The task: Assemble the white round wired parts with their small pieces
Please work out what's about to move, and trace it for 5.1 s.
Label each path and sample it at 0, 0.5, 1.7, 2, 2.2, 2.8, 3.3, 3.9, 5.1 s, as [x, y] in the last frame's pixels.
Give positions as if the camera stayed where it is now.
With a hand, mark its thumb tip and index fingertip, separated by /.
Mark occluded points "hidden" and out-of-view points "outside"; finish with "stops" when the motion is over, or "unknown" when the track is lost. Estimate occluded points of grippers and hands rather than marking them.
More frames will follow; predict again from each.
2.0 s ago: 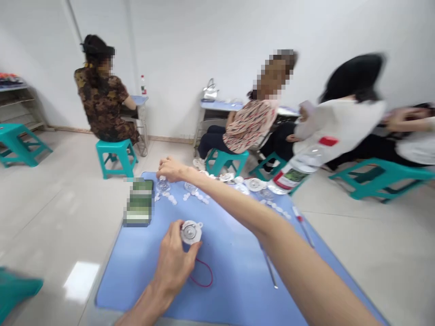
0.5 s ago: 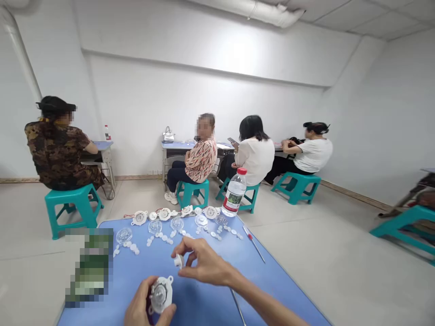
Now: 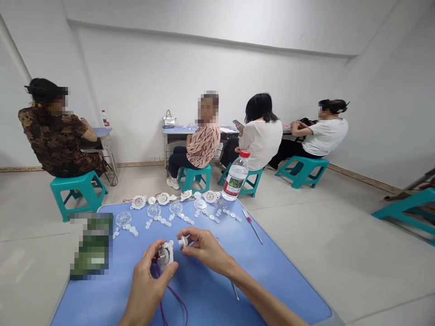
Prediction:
small white round knob piece: [183, 242] [181, 249] [180, 253] [180, 253] [180, 254] [180, 254] [180, 256] stops
left hand: [173, 261]/[166, 243] [175, 262]/[170, 245] [177, 267]/[167, 257] [176, 267]/[166, 260] [177, 268]/[167, 260] [170, 263]/[170, 262] [169, 262]/[170, 264] [170, 261]/[170, 266] [169, 260]/[169, 276]
right hand: [182, 252]/[177, 241] [180, 259]/[176, 246] [183, 264]/[177, 249] [183, 258]/[176, 249] [182, 257]/[176, 251] [180, 255]/[176, 251] [180, 262]/[176, 255] stops

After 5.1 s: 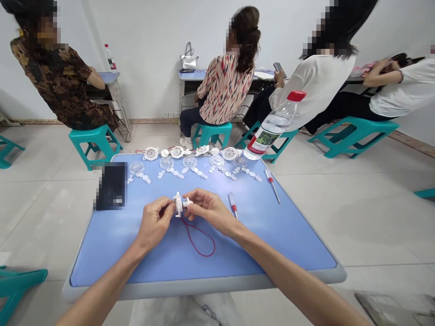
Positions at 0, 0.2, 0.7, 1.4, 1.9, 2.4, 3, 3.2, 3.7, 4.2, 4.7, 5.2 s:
left hand: [177, 204]/[176, 217] [178, 205]/[176, 219] [177, 205]/[177, 218] [176, 203]/[175, 210] [177, 206]/[176, 210] [175, 209]/[172, 215] [175, 207]/[170, 202] [177, 208]/[171, 202] [177, 208]/[171, 203] [176, 208]/[172, 202] [172, 207]/[172, 200] [185, 226]/[175, 193]
right hand: [185, 206]/[184, 202] [184, 209]/[182, 203] [183, 210]/[182, 204] [184, 207]/[183, 202] [182, 210]/[182, 204] [179, 212]/[178, 205] [179, 212]/[177, 204] [181, 208]/[175, 202] [184, 205]/[175, 202] [184, 209]/[176, 202] [184, 204]/[176, 204] [183, 205]/[175, 205]

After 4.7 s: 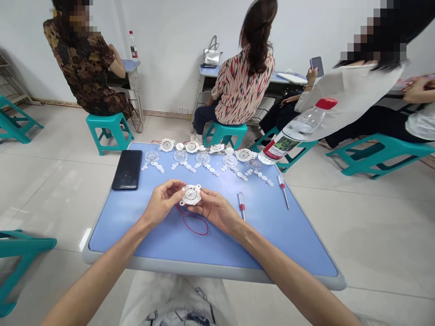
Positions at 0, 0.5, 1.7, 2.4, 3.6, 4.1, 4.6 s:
white round housing with red wire: [191, 195] [190, 195] [179, 194] stops
left hand: [187, 192]/[187, 187] [196, 212]/[189, 182] [188, 206]/[184, 187] stops
right hand: [198, 192]/[189, 191] [197, 192]/[189, 192] [187, 192]/[182, 190] [185, 192]/[181, 188] [142, 171]/[141, 173] stops

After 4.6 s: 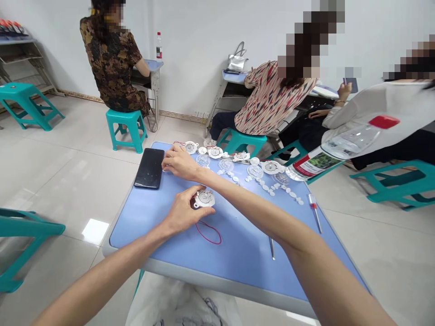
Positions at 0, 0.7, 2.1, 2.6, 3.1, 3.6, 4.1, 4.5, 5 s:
right hand: [164, 167]/[164, 170] [195, 174]/[196, 179] [212, 195]/[212, 202] [211, 197]/[212, 202] [213, 197]/[209, 203] [212, 199]/[210, 205] [213, 199]/[209, 202] [214, 201]/[212, 198] [215, 198]/[214, 183]

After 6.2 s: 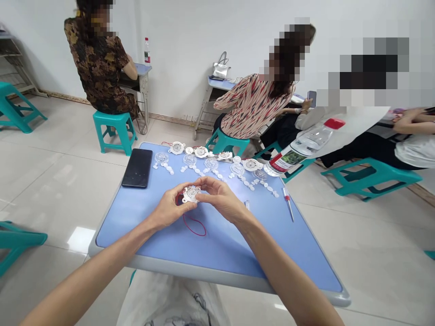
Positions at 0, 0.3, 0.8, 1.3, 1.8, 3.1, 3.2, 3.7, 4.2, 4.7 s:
right hand: [196, 198]/[195, 186] [198, 198]/[193, 183] [198, 200]/[191, 183] [196, 198]/[192, 183] [196, 199]/[195, 194] [175, 169]/[174, 174] [166, 167]/[164, 170] [155, 169]/[152, 169] [155, 170]/[152, 171] [155, 171]/[151, 173]

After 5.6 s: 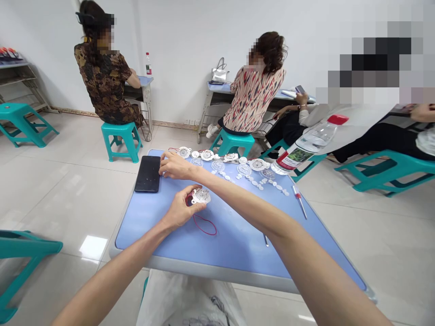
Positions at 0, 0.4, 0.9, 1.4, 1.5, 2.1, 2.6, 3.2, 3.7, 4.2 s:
left hand: [208, 206]/[204, 188] [207, 205]/[203, 187] [207, 203]/[202, 187] [208, 203]/[204, 187] [208, 203]/[204, 186] [212, 202]/[209, 186] [215, 203]/[211, 186] [215, 202]/[213, 187] stops
right hand: [164, 174]/[162, 176] [164, 173]/[163, 177] [168, 171]/[165, 174] [205, 189]/[200, 188] [207, 191]/[203, 190] [211, 191]/[207, 190] [213, 191]/[210, 179] [212, 192]/[209, 178] [211, 193]/[207, 192] [210, 194]/[207, 194]

